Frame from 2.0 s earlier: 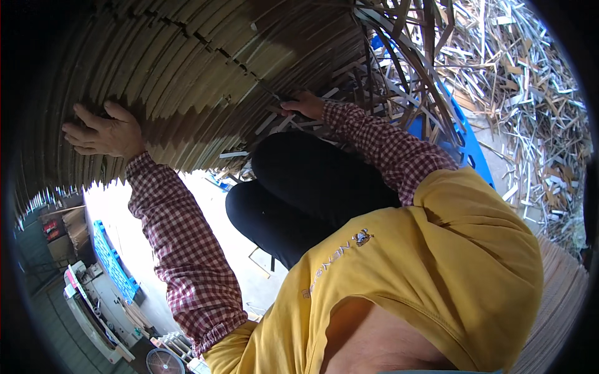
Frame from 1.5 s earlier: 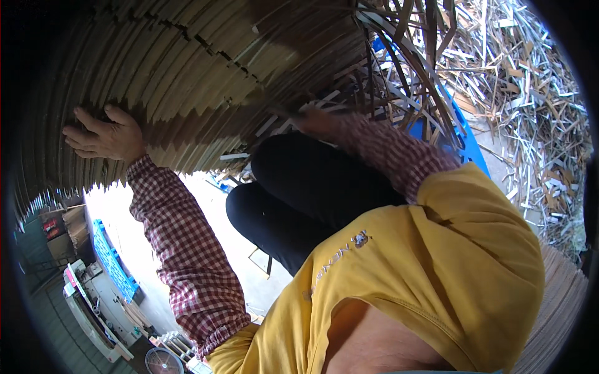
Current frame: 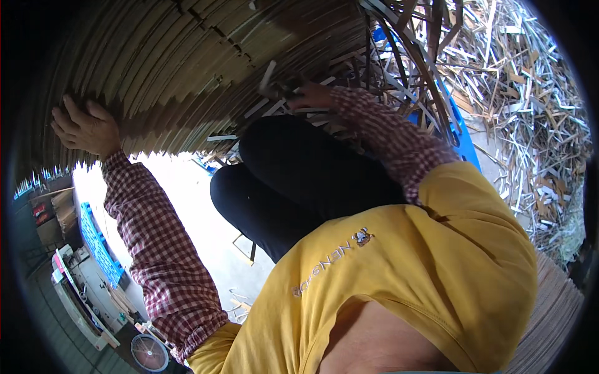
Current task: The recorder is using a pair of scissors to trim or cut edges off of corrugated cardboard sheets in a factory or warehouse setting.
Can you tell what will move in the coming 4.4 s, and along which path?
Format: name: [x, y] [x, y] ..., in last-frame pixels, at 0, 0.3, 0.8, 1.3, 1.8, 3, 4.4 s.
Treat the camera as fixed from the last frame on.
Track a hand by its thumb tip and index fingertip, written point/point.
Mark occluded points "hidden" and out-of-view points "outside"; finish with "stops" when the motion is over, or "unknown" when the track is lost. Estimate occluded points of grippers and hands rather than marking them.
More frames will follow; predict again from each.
small black-handled cutting tool: [289, 92] [294, 98] [280, 85] [265, 85] [269, 75] [274, 86] [396, 127]
left hand: [90, 99]/[69, 95] [85, 114]/[65, 110] [84, 111]/[64, 108] [86, 112]/[66, 108] [86, 105]/[66, 100] [81, 116]/[62, 112] [81, 113]/[63, 109]
right hand: [288, 101]/[301, 104] [295, 108]/[306, 110] [274, 94]/[278, 94] [268, 106]/[269, 96] [268, 96]/[275, 103] [268, 93]/[280, 99] [401, 143]/[405, 138]

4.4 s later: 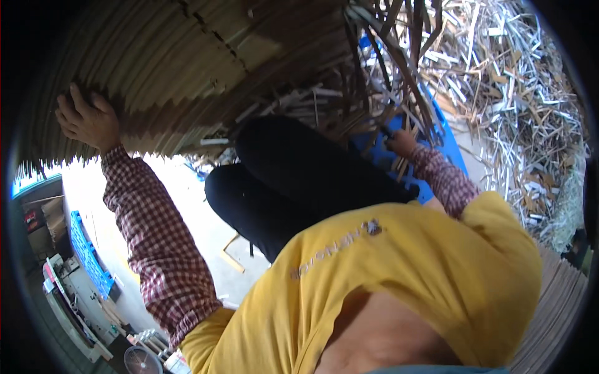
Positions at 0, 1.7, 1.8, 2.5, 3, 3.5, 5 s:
small black-handled cutting tool: [386, 132] [354, 134] [353, 134] [279, 91] [266, 92] hidden hidden
left hand: [95, 91]/[78, 83] [91, 107]/[76, 98] [89, 116]/[73, 108] [93, 95]/[79, 84] [93, 96]/[78, 86] [92, 103]/[76, 94] [85, 112]/[70, 103]
right hand: [390, 146]/[393, 142] [329, 130]/[326, 125] [343, 135]/[338, 132] [279, 101]/[286, 105] [264, 105]/[272, 109] [302, 132]/[301, 123] [330, 141]/[329, 129]

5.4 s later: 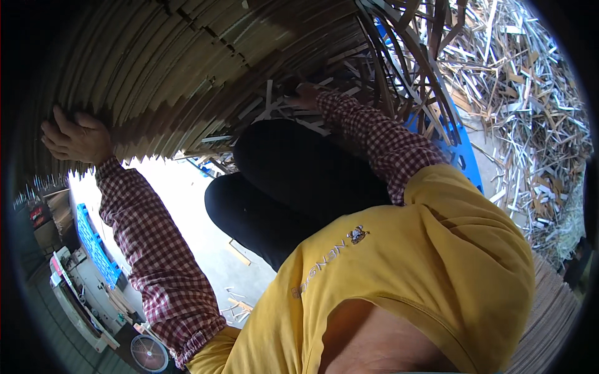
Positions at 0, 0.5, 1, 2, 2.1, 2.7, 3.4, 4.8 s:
small black-handled cutting tool: [289, 89] [281, 91] [360, 121] [277, 87] [275, 88] [278, 88] [296, 103] [273, 91]
right hand: [283, 106]/[298, 102] [275, 106]/[283, 108] [362, 131]/[353, 119] [273, 97]/[279, 92] [272, 98]/[278, 92] [273, 101]/[275, 101] [296, 110]/[296, 104] [275, 104]/[288, 102]

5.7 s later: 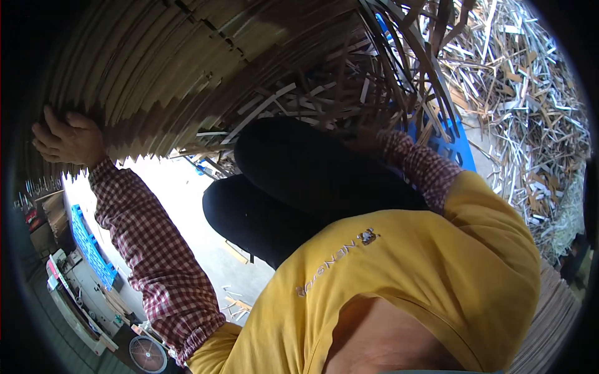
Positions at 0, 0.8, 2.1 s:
small black-handled cutting tool: hidden [279, 86] [294, 83]
right hand: [342, 140]/[339, 134] [274, 95]/[284, 97] [287, 96]/[300, 98]

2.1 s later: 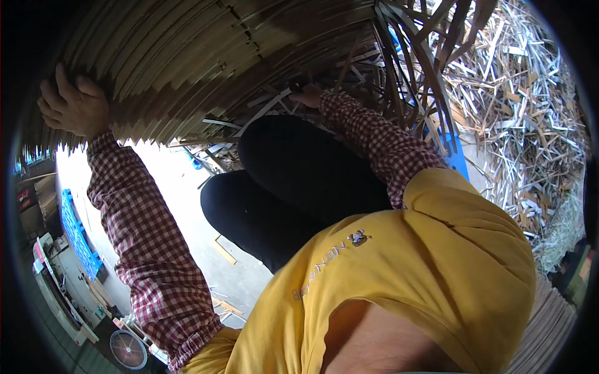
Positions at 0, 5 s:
right hand: [288, 98]/[301, 101] [331, 132]/[327, 120]

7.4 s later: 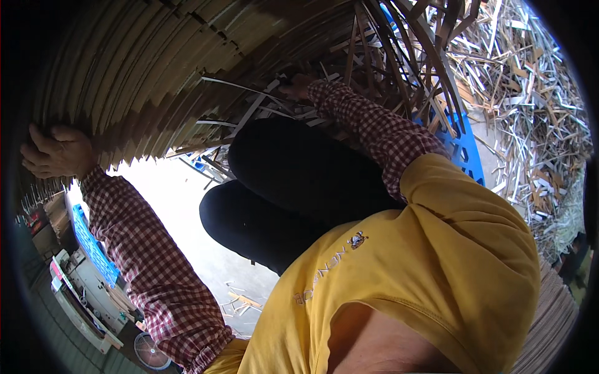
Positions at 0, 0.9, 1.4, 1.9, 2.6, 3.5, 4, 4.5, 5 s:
small black-handled cutting tool: [284, 79] [276, 81] [280, 79] [284, 77] [274, 83] [279, 82] [282, 81] [320, 101] [281, 84]
right hand: [277, 91]/[295, 93] [276, 90]/[291, 91] [337, 122]/[333, 114] [280, 92]/[290, 85] [267, 93]/[273, 94] [316, 110]/[315, 101] [279, 90]/[285, 84] [314, 115]/[314, 107] [276, 93]/[284, 90]

